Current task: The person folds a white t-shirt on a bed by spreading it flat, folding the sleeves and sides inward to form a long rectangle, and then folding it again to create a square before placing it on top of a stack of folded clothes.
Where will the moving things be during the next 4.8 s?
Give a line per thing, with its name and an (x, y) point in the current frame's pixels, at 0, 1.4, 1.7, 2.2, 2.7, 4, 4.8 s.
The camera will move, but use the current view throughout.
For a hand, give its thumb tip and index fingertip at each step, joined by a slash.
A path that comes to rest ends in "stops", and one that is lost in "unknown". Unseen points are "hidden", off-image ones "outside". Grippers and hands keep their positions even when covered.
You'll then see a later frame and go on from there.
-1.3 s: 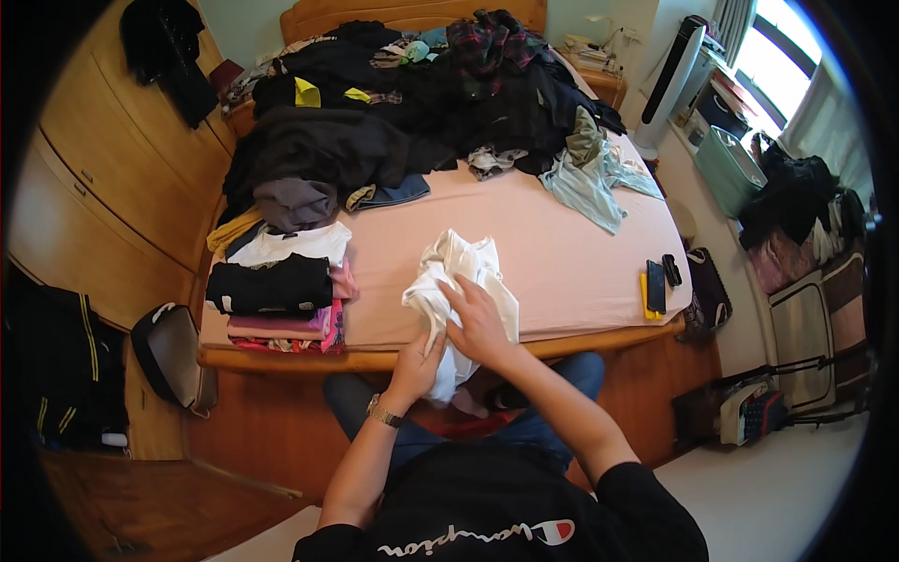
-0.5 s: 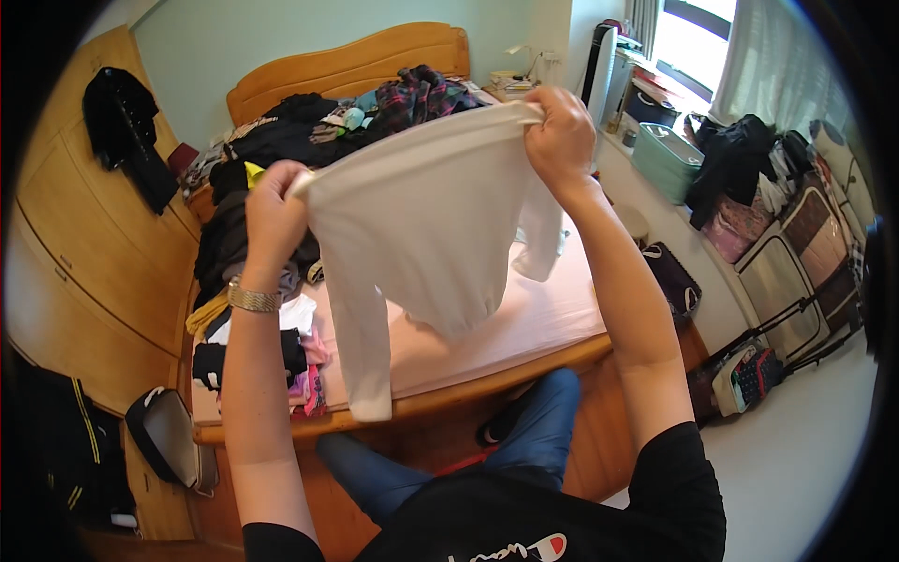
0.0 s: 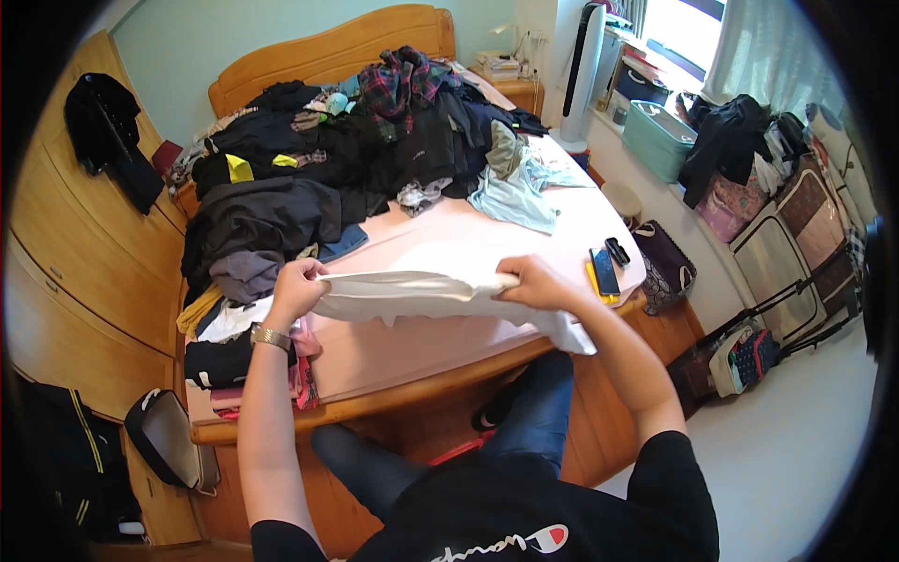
white long-sleeved t-shirt: (428, 291) (383, 346) (448, 329) (479, 395) (406, 204) (446, 286) (449, 293)
left hand: (328, 280)/(325, 274) (236, 441)/(251, 416) (267, 415)/(280, 400) (399, 498)/(398, 483) (201, 224)/(226, 215) (358, 363)/(363, 362) (380, 389)/(381, 381)
right hand: (496, 298)/(498, 283) (517, 273)/(509, 274) (601, 270)/(591, 263) (626, 389)/(621, 386) (604, 109)/(602, 111) (581, 314)/(584, 315) (606, 292)/(604, 295)

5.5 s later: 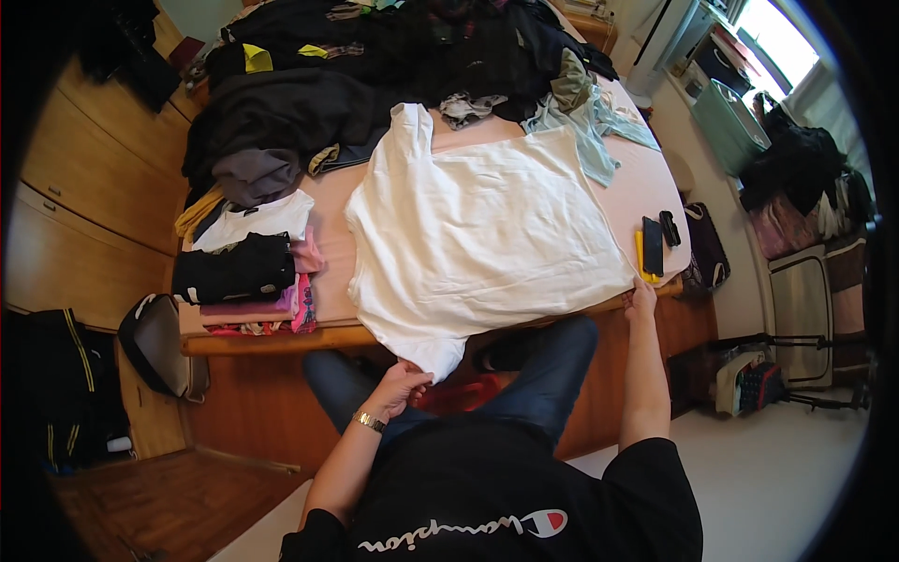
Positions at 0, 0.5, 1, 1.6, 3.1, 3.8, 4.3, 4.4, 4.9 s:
white long-sleeved t-shirt: (485, 236) (488, 231) (487, 238) (494, 233) (488, 227) (490, 237) (505, 221) (496, 239) (478, 295)
left hand: (429, 372)/(428, 372) (370, 303)/(364, 312) (357, 304)/(379, 303) (329, 304)/(341, 302) (343, 279)/(358, 284) (361, 323)/(362, 309) (283, 244)/(311, 238) (290, 262)/(312, 255) (348, 381)/(357, 379)
right hand: (636, 275)/(635, 277) (631, 280)/(630, 280) (639, 280)/(633, 278) (630, 270)/(633, 265) (609, 246)/(619, 256) (620, 303)/(625, 298) (689, 210)/(685, 220) (679, 227)/(680, 242) (609, 389)/(614, 395)

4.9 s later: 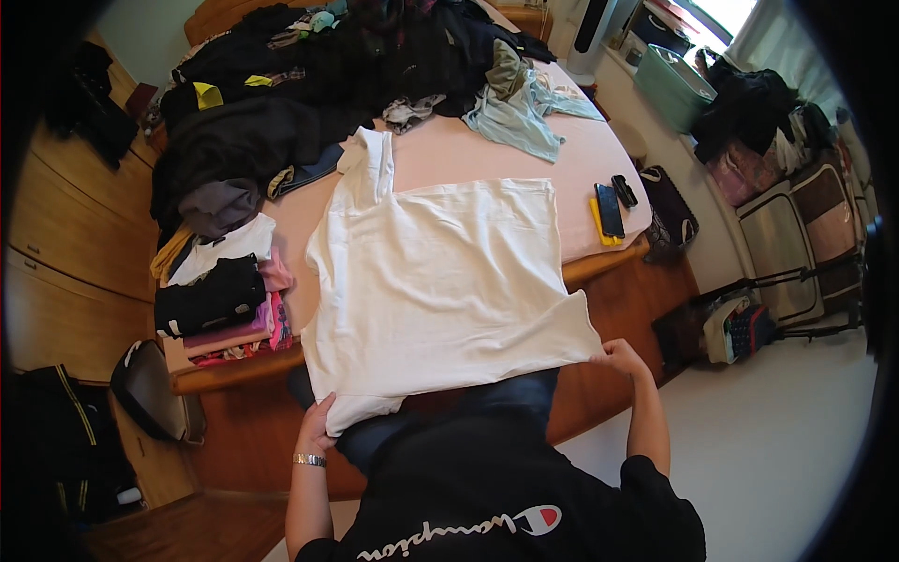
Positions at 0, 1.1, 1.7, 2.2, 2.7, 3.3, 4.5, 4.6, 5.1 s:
white long-sleeved t-shirt: (442, 288) (455, 292) (448, 288) (440, 289) (415, 198) (429, 268) (423, 212) (419, 212) (414, 217)
left hand: (332, 392)/(341, 390) (321, 394)/(330, 391) (318, 395)/(330, 392) (319, 392)/(329, 388) (161, 312)/(186, 285) (135, 182)/(157, 172) (319, 308)/(336, 309) (313, 320)/(326, 321) (357, 347)/(353, 350)
right hand: (592, 359)/(598, 363) (584, 349)/(583, 349) (579, 348)/(582, 345) (575, 348)/(573, 356) (722, 221)/(714, 232) (716, 98)/(711, 106) (583, 245)/(577, 244) (576, 246)/(570, 247) (585, 247)/(579, 251)

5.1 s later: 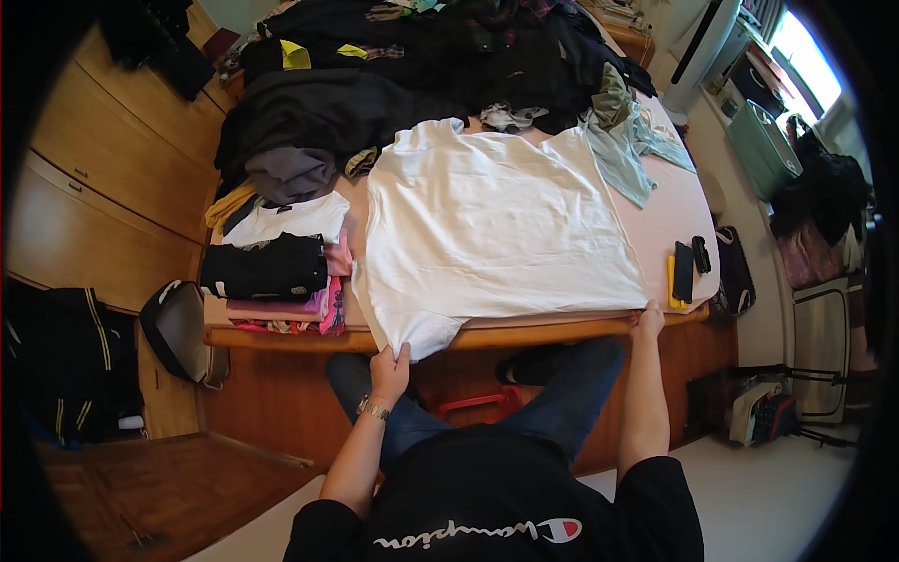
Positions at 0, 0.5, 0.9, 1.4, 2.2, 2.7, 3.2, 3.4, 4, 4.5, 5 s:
white long-sleeved t-shirt: (494, 229) (498, 237) (493, 234) (499, 235) (492, 231) (495, 236) (495, 213) (504, 212) stops
left hand: (408, 348)/(403, 350) (439, 382)/(442, 389) (455, 383)/(456, 389) (393, 339)/(399, 352) (370, 280)/(360, 268) (393, 333)/(411, 312) (390, 266)/(388, 276) (387, 275)/(382, 280) (370, 287)/(363, 294) (361, 289)/(358, 298) (364, 288)/(357, 289)
right hand: (651, 297)/(644, 300) (655, 296)/(648, 297) (585, 316)/(578, 328) (456, 361)/(449, 361) (482, 415)/(470, 406) (482, 424)/(475, 413) (518, 185)/(527, 178) (579, 262)/(593, 238) (632, 273)/(641, 267) (635, 261)/(640, 247) (630, 241)/(632, 247)

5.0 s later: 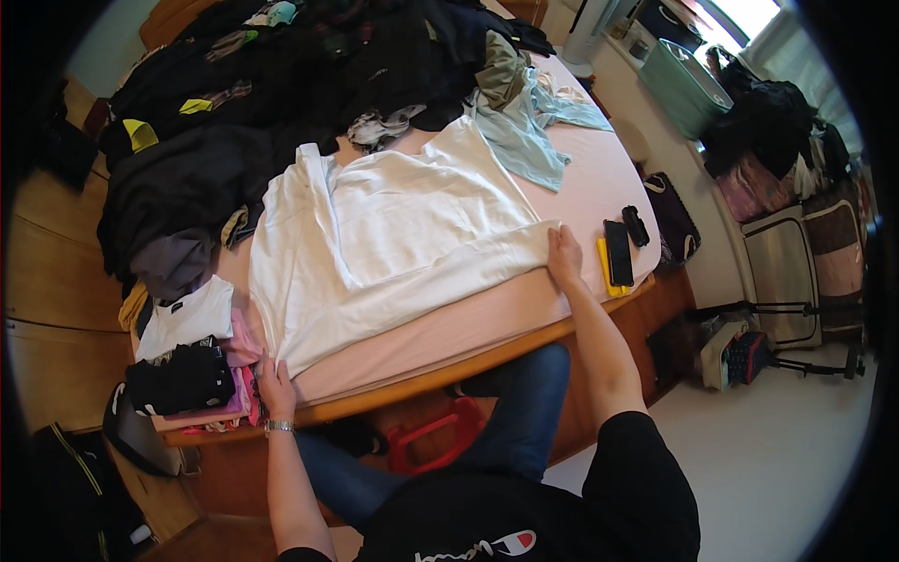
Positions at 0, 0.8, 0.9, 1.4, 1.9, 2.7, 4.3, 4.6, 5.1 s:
white long-sleeved t-shirt: (400, 236) (386, 259) (390, 256) (368, 268) (372, 267) (375, 257) (390, 254) (396, 257) (405, 253)
left hand: (279, 362)/(273, 364) (369, 351)/(366, 329) (379, 344)/(373, 316) (352, 337)/(343, 313) (358, 334)/(350, 311) (308, 303)/(326, 311) (328, 329)/(320, 332) (326, 345)/(314, 350) (352, 289)/(348, 294)
right hand: (550, 232)/(554, 236) (437, 330)/(425, 306) (425, 344)/(410, 309) (336, 219)/(349, 186) (334, 181)/(343, 157) (455, 305)/(452, 293) (507, 277)/(501, 264) (505, 277)/(507, 269) (510, 263)/(512, 263)

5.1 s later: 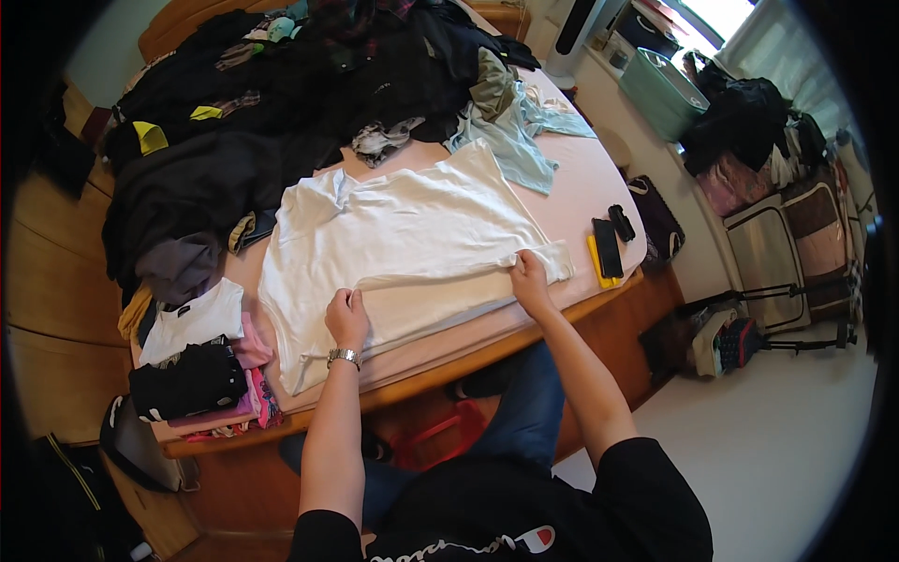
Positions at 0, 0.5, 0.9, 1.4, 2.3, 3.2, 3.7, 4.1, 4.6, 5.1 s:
white long-sleeved t-shirt: (407, 256) (414, 260) (412, 255) (400, 259) (412, 280) (393, 286) (388, 288) (389, 288) (363, 282) (409, 283)
left hand: (357, 292)/(352, 298) (382, 322)/(374, 297) (350, 345)/(333, 316) (305, 360)/(293, 359) (307, 394)/(298, 397) (290, 275)/(272, 260) (327, 285)/(315, 270) (286, 272)/(279, 269) (269, 263)/(272, 264) (270, 271)/(268, 274)
right hand: (506, 261)/(508, 262) (461, 290)/(462, 270) (536, 259)/(543, 233) (537, 250)/(552, 244) (570, 279)/(575, 274) (403, 183)/(412, 172) (340, 166)/(350, 175) (338, 159)/(342, 159) (308, 128)/(305, 110) (429, 321)/(423, 315)

